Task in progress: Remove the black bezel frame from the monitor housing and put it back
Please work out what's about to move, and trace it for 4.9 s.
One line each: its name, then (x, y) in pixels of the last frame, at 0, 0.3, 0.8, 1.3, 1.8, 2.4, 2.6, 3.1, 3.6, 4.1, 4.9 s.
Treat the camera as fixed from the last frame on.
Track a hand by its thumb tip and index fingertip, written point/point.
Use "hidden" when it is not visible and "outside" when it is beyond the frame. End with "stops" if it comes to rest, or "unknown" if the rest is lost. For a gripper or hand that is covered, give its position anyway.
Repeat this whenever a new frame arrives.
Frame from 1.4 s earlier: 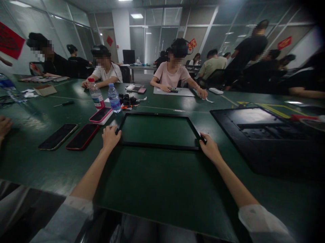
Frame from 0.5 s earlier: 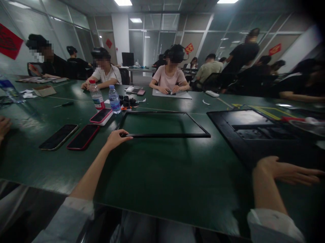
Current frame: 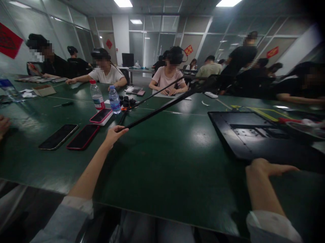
black rectangular bezel frame: (164, 99) (158, 87) (166, 94) (164, 114) (161, 121) (156, 125) stops
black monitor housing: hidden hidden (163, 126) (157, 126) stops
left hand: (129, 130)/(125, 129) (126, 126)/(123, 127) (128, 129)/(124, 127) (131, 134)/(126, 131) (133, 143)/(127, 140) (129, 134)/(125, 131) (122, 131)/(116, 124) (117, 130)/(114, 129) (118, 128)/(112, 129) (130, 131)/(126, 122) (121, 127)/(117, 121)

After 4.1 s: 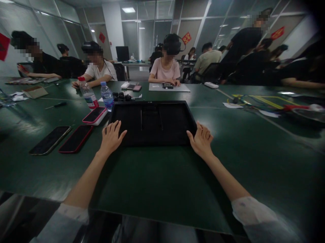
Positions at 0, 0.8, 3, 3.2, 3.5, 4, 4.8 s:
black rectangular bezel frame: (151, 122) (152, 122) hidden hidden hidden (168, 110) (153, 127)
black monitor housing: (151, 124) (152, 123) (255, 125) stops
left hand: (124, 130)/(120, 121) (114, 126)/(110, 120) (107, 128)/(106, 126) (107, 128)/(106, 126) (106, 126)/(106, 123) (113, 124)/(109, 117) (113, 131)/(113, 128)

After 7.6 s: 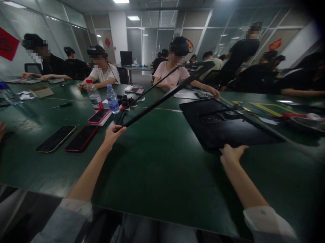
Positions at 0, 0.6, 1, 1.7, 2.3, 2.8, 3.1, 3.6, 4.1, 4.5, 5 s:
black rectangular bezel frame: (162, 92) (170, 105) (166, 120) (160, 126) (160, 126) (160, 124) (159, 124) (159, 124) (155, 124) stops
black monitor housing: (222, 124) (164, 124) (164, 124) (164, 124) (161, 126) (160, 125) (160, 125) (159, 125) (156, 125) stops
left hand: (127, 128)/(123, 128) (130, 134)/(124, 131) (133, 134)/(130, 130) (134, 133)/(130, 137) (119, 129)/(118, 128) (120, 128)/(118, 126) (119, 128)/(117, 127) (119, 130)/(116, 128) (117, 129)/(112, 129) (129, 130)/(123, 120) (130, 131)/(125, 123)
right hand: (221, 143)/(247, 140) (215, 129)/(209, 127) unknown

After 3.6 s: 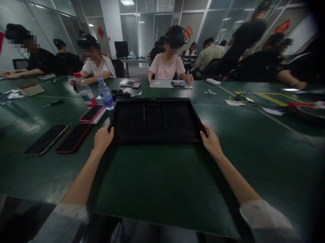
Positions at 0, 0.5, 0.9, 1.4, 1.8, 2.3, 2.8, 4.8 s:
black rectangular bezel frame: (155, 119) (152, 120) (152, 120) (152, 120) (152, 120) (151, 120) (157, 127) hidden
black monitor housing: (155, 121) (152, 121) (152, 121) (152, 121) (152, 121) (151, 122) (157, 129) (257, 124)
left hand: (113, 128)/(110, 126) (111, 127)/(106, 126) (123, 128)/(117, 117) (124, 129)/(119, 120) (109, 126)/(106, 125) (110, 127)/(107, 125) (113, 128)/(111, 127) (112, 126)/(114, 127)
right hand: (200, 131)/(201, 124) (193, 132)/(199, 123) (186, 134)/(198, 119) (183, 136)/(197, 120) (193, 130)/(201, 124) (193, 131)/(199, 124) (200, 132)/(202, 126) unknown

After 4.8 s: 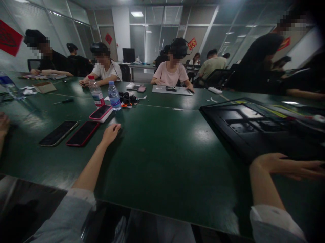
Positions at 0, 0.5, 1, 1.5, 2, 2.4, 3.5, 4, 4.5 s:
black rectangular bezel frame: hidden (227, 106) (173, 112) (156, 125) (157, 128) (157, 129) (159, 126) (182, 113) (170, 94)
black monitor housing: (255, 132) (255, 132) (255, 132) (255, 132) (255, 132) (255, 132) hidden hidden (206, 118)
left hand: (119, 125)/(121, 126) (119, 125)/(120, 125) (117, 120)/(114, 116) (115, 124)/(113, 126) (118, 128)/(115, 128) (118, 129)/(115, 127) (133, 140)/(128, 137) (132, 133)/(128, 131) (129, 126)/(125, 126)

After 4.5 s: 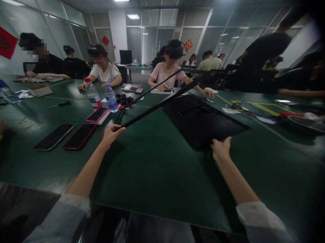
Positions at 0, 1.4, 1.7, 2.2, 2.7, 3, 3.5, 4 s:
black rectangular bezel frame: (165, 96) (156, 123) stops
black monitor housing: (201, 119) (156, 124) stops
left hand: (125, 128)/(121, 128) (128, 138)/(124, 134) (128, 138)/(124, 134) (116, 127)/(112, 121) (118, 129)/(115, 126) (117, 130)/(114, 125) (128, 131)/(123, 120) (131, 134)/(127, 124)
right hand: (211, 138)/(230, 134) (196, 136)/(196, 134) (195, 136)/(195, 134) (193, 137)/(197, 131) (199, 137)/(202, 131) (196, 136)/(200, 129) (189, 136)/(198, 127) (186, 137)/(196, 128)

